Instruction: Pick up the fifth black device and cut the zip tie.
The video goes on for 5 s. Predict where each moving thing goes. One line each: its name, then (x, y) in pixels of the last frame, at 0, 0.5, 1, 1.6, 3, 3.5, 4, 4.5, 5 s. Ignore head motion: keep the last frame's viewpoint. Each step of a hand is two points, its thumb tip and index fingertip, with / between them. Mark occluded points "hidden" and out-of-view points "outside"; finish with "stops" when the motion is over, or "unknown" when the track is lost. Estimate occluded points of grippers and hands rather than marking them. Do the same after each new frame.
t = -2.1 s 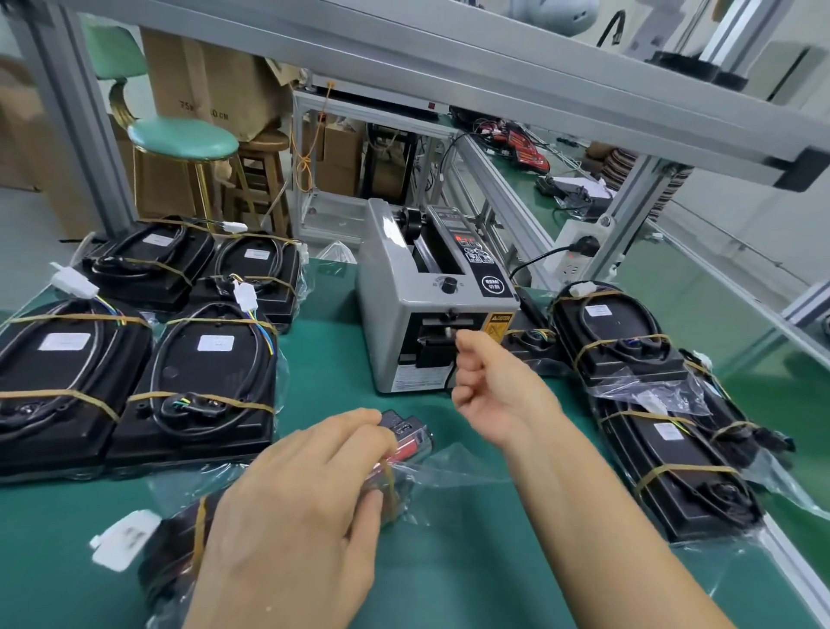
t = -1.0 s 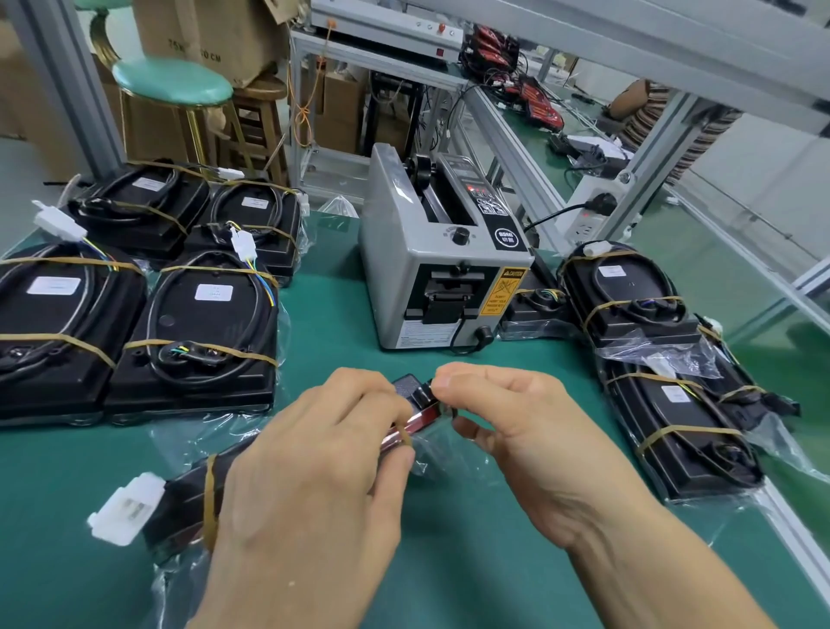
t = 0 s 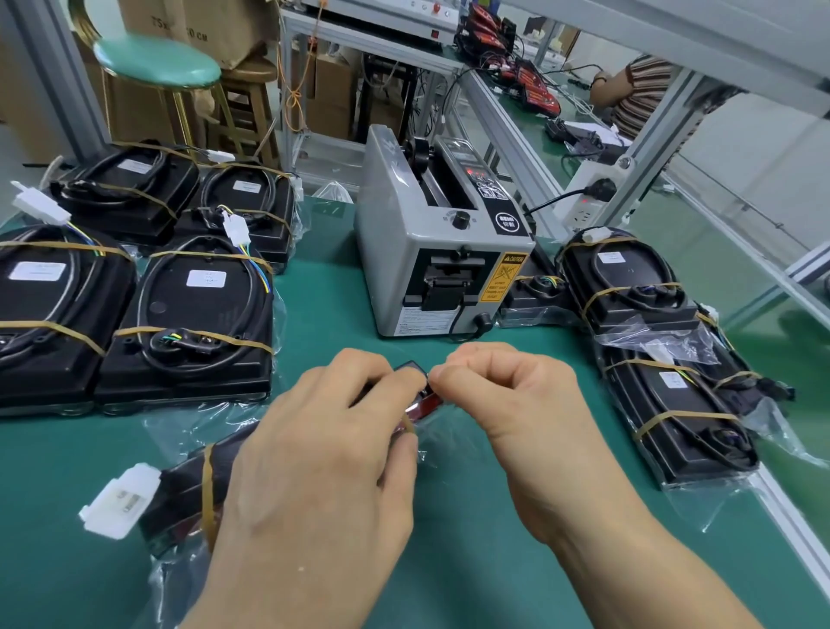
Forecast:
bagged black and red tail light: (292, 457) (303, 454) (307, 449) (422, 396) (370, 369) (425, 394) (434, 393) (443, 390) (450, 391)
left hand: (411, 435)/(421, 388) (408, 425)/(417, 407) (425, 430)/(426, 386) (412, 427)/(385, 309) (396, 388)/(366, 323) (471, 396)/(434, 360) (470, 390)/(414, 333) (475, 391)/(434, 345) (481, 398)/(466, 357)
right hand: (424, 382)/(427, 405) (464, 345)/(478, 335) (426, 361)/(422, 377) (455, 401)/(457, 323) (454, 274)/(458, 278) (455, 364)/(460, 337) (478, 364)/(456, 350) (492, 345)/(469, 348) (476, 356)/(481, 367)

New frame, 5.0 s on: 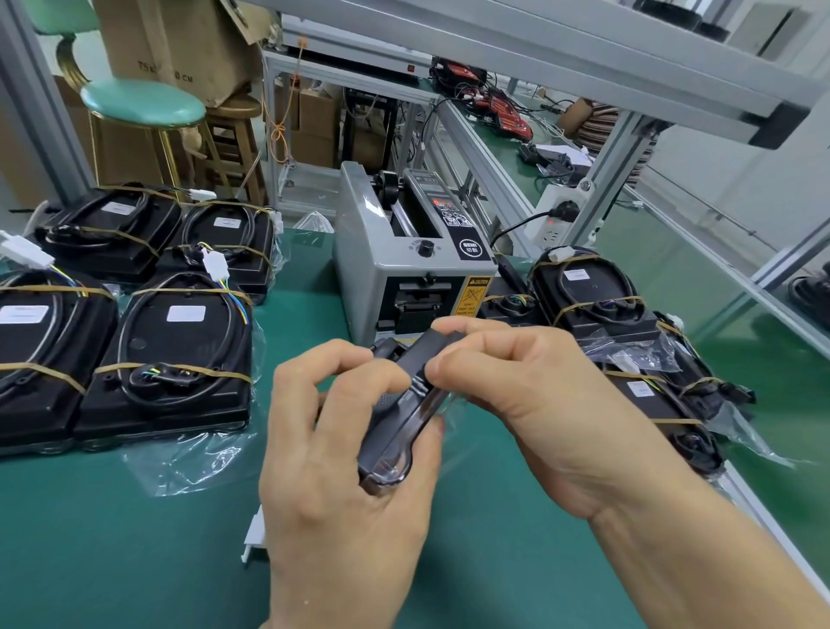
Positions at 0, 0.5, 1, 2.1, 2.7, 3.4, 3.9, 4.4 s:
bagged black and red tail light: (402, 412) (399, 418) (394, 422) (341, 418) (329, 427) (337, 435) (335, 422) (326, 415)
left hand: (435, 417)/(413, 380) (437, 416)/(431, 392) (432, 425)/(413, 375) (313, 461)/(287, 387) (319, 476)/(316, 385) (358, 394)/(340, 417) (360, 387)/(339, 353) (368, 455)/(318, 373)
right hand: (425, 379)/(427, 389) (426, 394)/(434, 376) (421, 363)/(428, 342) (372, 459)/(360, 356) (312, 421)/(286, 396) (322, 470)/(321, 406) (322, 388)/(313, 349) (320, 391)/(316, 375)

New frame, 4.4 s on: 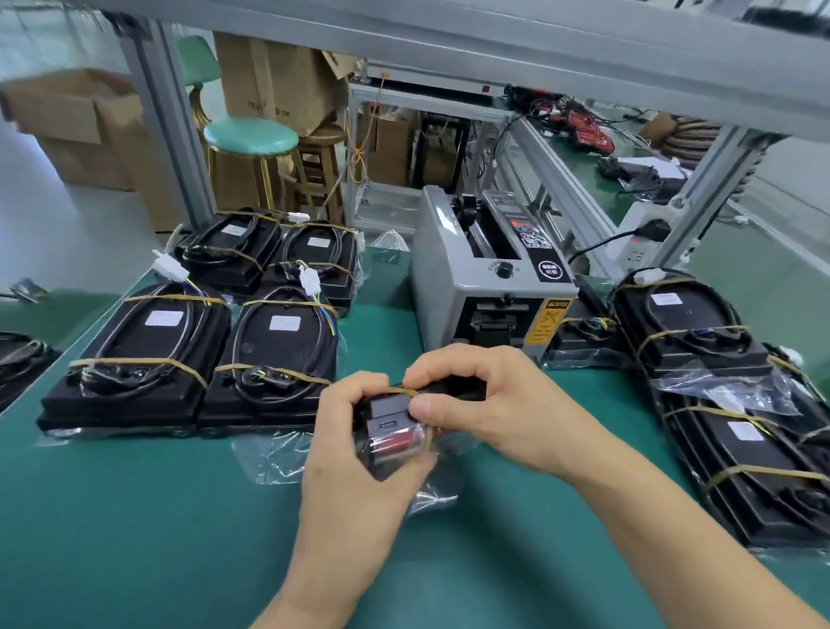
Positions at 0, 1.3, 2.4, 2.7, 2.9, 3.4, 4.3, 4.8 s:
bagged black and red tail light: (409, 425) (428, 413) (409, 441) (408, 442) (409, 442) (412, 445) (414, 440) (436, 458)
left hand: (445, 468)/(405, 385) (434, 457)/(405, 383) (455, 469)/(383, 433) (455, 467)/(383, 436) (453, 465)/(384, 438) (445, 457)/(404, 431) (378, 457)/(370, 418) (503, 402)/(495, 403)
right hand: (404, 402)/(400, 386) (531, 315)/(547, 327) (412, 429)/(408, 446) (412, 432)/(409, 447) (415, 436)/(414, 455) (421, 441)/(421, 466) (461, 427)/(467, 368) (502, 460)/(521, 441)

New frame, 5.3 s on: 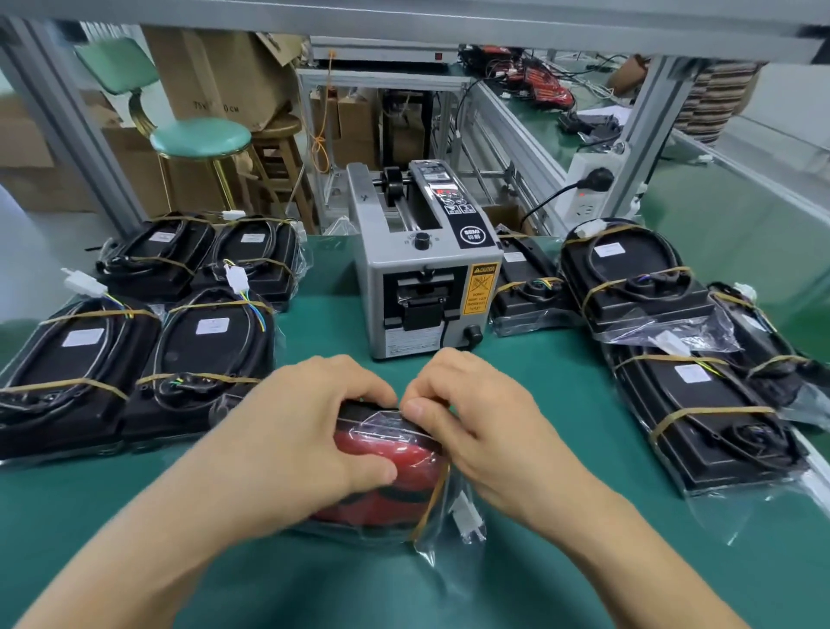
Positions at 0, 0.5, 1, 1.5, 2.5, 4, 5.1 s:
bagged black and red tail light: (357, 467) (327, 459) (336, 458) (344, 436) (333, 430) (341, 436) (354, 434)
left hand: (410, 470)/(405, 408) (405, 474)/(354, 451) (389, 497)/(358, 444) (372, 439)/(372, 409) (377, 447)/(350, 412) (392, 450)/(366, 408) (381, 439)/(372, 417)
right hand: (401, 396)/(405, 423) (427, 434)/(421, 457) (377, 419)/(384, 440) (423, 465)/(386, 446) (431, 290)/(438, 298) (383, 391)/(377, 398) (380, 378)/(397, 369)

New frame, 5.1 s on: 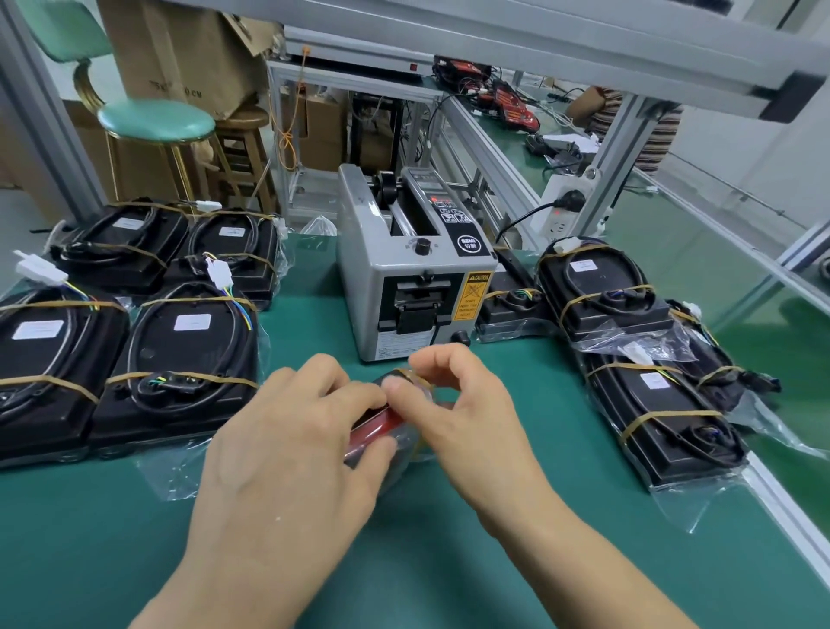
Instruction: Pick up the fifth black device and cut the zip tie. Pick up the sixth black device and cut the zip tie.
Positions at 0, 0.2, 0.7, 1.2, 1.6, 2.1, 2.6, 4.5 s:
bagged black and red tail light: (363, 434) (361, 433) (356, 436) (397, 402) (385, 442) (350, 390) (133, 251) (209, 213)
left hand: (393, 439)/(383, 417) (388, 447)/(376, 413) (376, 486)/(367, 398) (360, 460)/(335, 351) (376, 421)/(361, 359) (320, 412)/(167, 289) (16, 186)/(111, 211) (534, 326)/(563, 313)
right hand: (389, 379)/(404, 370) (412, 377)/(407, 377) (408, 423)/(410, 374) (426, 458)/(464, 337) (429, 403)/(463, 287) (354, 460)/(332, 444) outside (605, 266)/(612, 283)

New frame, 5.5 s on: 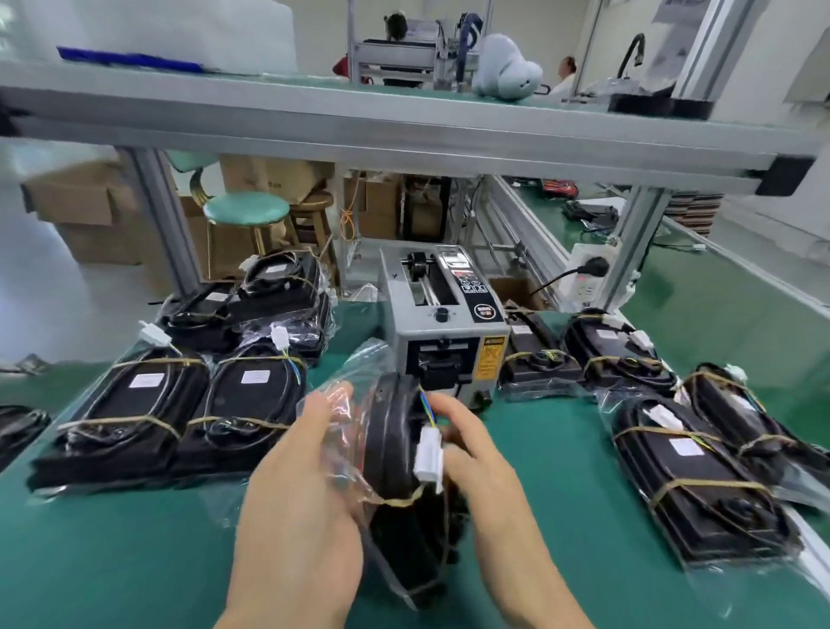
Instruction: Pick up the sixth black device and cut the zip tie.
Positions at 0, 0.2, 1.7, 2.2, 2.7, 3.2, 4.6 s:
bagged black and red tail light: (402, 480) (419, 469) (338, 434) (332, 428) (361, 442) (361, 454) (368, 452)
right hand: (431, 459)/(418, 402) (357, 553)/(401, 403) (454, 362)/(445, 370) (449, 360)/(457, 365) (393, 401)/(378, 406) (388, 424)/(378, 431) (394, 416)/(390, 422)

